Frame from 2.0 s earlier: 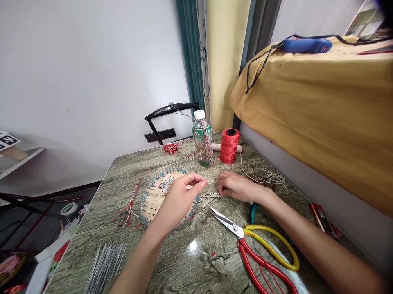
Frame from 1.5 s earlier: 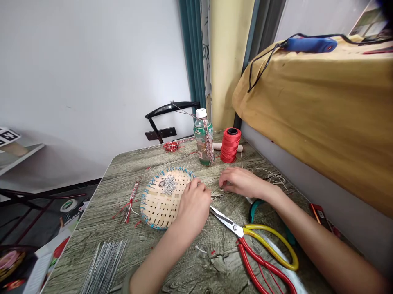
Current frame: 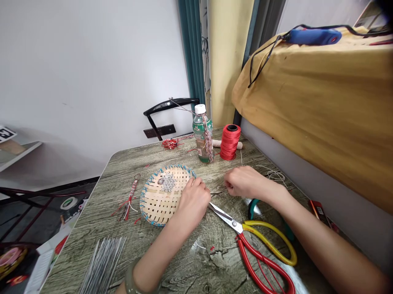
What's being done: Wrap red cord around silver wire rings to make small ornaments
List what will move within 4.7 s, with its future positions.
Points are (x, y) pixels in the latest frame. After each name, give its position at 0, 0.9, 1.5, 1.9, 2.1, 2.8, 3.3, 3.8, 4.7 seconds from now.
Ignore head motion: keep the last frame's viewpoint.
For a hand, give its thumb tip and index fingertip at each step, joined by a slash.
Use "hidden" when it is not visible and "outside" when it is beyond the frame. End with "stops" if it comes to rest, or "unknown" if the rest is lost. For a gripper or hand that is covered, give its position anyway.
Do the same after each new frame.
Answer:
white thread spool: (219, 144) (219, 144) (219, 144) (219, 144) (219, 144) (238, 146) (239, 146) (261, 136) (209, 165)
left hand: (212, 197)/(213, 188) (215, 192)/(213, 188) (216, 194)/(220, 200) (212, 190)/(217, 195) (221, 197)/(226, 201) (240, 218)/(240, 219) (247, 228)/(245, 233) (242, 211)/(246, 207) (196, 167)/(195, 162)
right hand: (228, 188)/(226, 182) (234, 183)/(236, 182) (230, 194)/(225, 199) (250, 156)/(245, 154) (245, 147)/(244, 142) (241, 146)/(240, 143) (241, 149)/(242, 145) (264, 155)/(256, 157) (234, 175)/(230, 159)

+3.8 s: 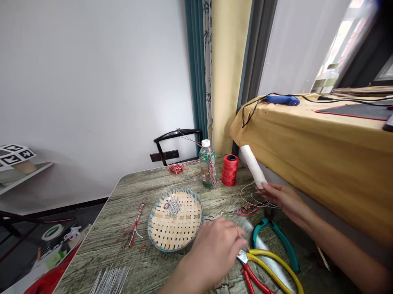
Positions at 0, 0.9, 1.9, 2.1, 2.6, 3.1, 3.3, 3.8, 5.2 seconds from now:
white thread spool: (254, 167) (215, 190) (219, 206) stops
short silver wire piece: hidden hidden (226, 193) (225, 193) (225, 194) (224, 193) (225, 193) (224, 194) (219, 189)
left hand: (244, 233)/(247, 230) (204, 192)/(202, 187) (223, 202)/(219, 188) (221, 201)/(216, 190) (224, 203)/(217, 193) (220, 203)/(217, 193) (222, 204)/(219, 194) (223, 204)/(218, 196) (224, 198)/(220, 188)
right hand: (260, 183)/(254, 184) (235, 199)/(231, 185) (236, 194)/(233, 198) (236, 194)/(232, 197) (233, 194)/(231, 199) (232, 194)/(230, 196) (233, 194)/(231, 198) (232, 194)/(232, 200) (247, 196)/(245, 196)

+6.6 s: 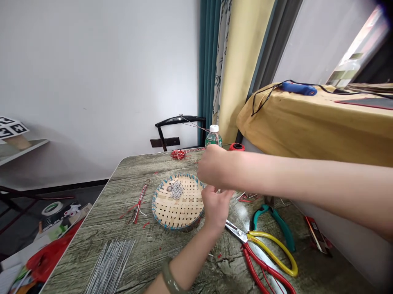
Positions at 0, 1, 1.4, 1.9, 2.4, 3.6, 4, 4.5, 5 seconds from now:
white thread spool: hidden (228, 183) (230, 183) (233, 184) (232, 185) (239, 188) (248, 188) (261, 162) (250, 164)
short silver wire piece: hidden (225, 174) (225, 174) (223, 172) (224, 173) (223, 175) (226, 170) (236, 158) (244, 148)
left hand: (228, 179)/(225, 177) (234, 181)/(228, 176) (233, 181)/(227, 176) (229, 181)/(224, 176) (228, 179)/(223, 176) (233, 184)/(220, 167) (238, 178)/(224, 160) (254, 159)/(246, 148) (242, 151)/(239, 145)
right hand: (182, 171)/(184, 169) (219, 174)/(218, 175) (221, 168)/(221, 171) (230, 177)/(221, 170) (227, 175)/(224, 175) (225, 177)/(220, 174) (230, 171)/(227, 175) (249, 160)/(246, 161) (243, 147)/(243, 145)

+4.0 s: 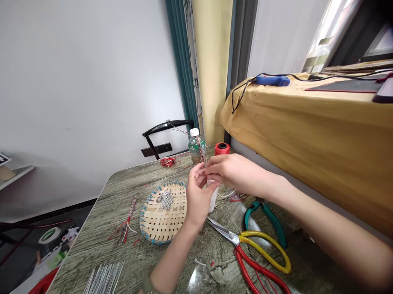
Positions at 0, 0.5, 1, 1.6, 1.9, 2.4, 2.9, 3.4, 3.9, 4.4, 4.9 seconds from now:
white thread spool: (212, 197) (230, 164) (226, 166) (225, 166) stops
short silver wire piece: (207, 174) (218, 159) (226, 147) (235, 183) (231, 188) (233, 181) (224, 187) (221, 184) (216, 183) (222, 190) (221, 193)
left hand: (220, 180)/(205, 164) (235, 158)/(227, 148) (225, 151)/(222, 145) unknown
right hand: (210, 175)/(208, 179) (230, 160)/(228, 161) (225, 147)/(224, 144) (234, 181)/(233, 177) (228, 188)/(227, 183) (232, 184)/(231, 179) (227, 181)/(227, 180) (224, 188)/(221, 180) (219, 189)/(220, 182) (224, 191)/(223, 180) (225, 196)/(228, 188)

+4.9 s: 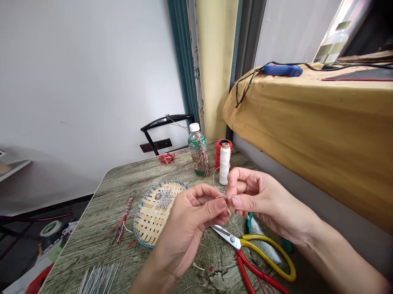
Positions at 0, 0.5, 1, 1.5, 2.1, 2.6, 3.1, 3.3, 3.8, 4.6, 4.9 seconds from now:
short silver wire piece: (225, 198) (225, 197) (221, 202) (225, 201) (230, 203) (233, 209) (231, 205) (232, 208) (232, 209) stops
left hand: (231, 200)/(224, 201) (223, 196)/(219, 198) (219, 190)/(221, 201) (225, 203)/(228, 205) (232, 206)/(229, 215) (236, 210)/(234, 222) (233, 215)/(235, 219) (216, 196)/(248, 220) (235, 208)/(234, 220) (229, 202)/(229, 222) (231, 206)/(232, 225)
right hand: (229, 204)/(232, 193) (227, 205)/(225, 195) (224, 197)/(229, 207) (227, 198)/(233, 208) (228, 198)/(236, 209) (239, 211)/(239, 217) (237, 201)/(240, 213) (240, 203)/(246, 219) (231, 200)/(241, 217) (227, 235)/(218, 208) (232, 240)/(219, 218)

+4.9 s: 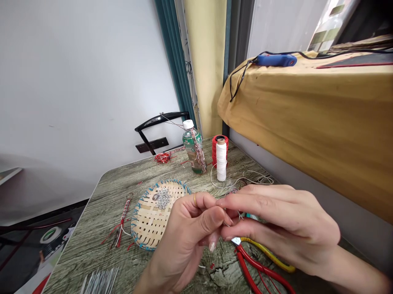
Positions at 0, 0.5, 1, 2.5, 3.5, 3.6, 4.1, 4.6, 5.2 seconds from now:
teal-handled pliers: (252, 216) (252, 216) (252, 216) (257, 201) (284, 210) (296, 217) (259, 216) (228, 210) (246, 176)
short silver wire piece: (226, 212) (227, 213) (220, 203) (234, 212) (228, 209) (240, 213) hidden hidden (205, 189)
left hand: (226, 206)/(228, 225) (228, 205)/(229, 222) (216, 198)/(218, 208) (229, 209)/(229, 209) (227, 205)/(227, 207) (241, 215)/(240, 217) (262, 229)/(258, 229) (240, 206)/(239, 210) (200, 188)/(202, 188)
right hand: (226, 244)/(213, 221) (222, 230)/(214, 215) (227, 222)/(220, 187) (249, 219)/(259, 195) (292, 211)/(288, 219) (309, 212)/(296, 220) (264, 222)/(259, 205) (227, 253)/(227, 194) (241, 195)/(235, 164)

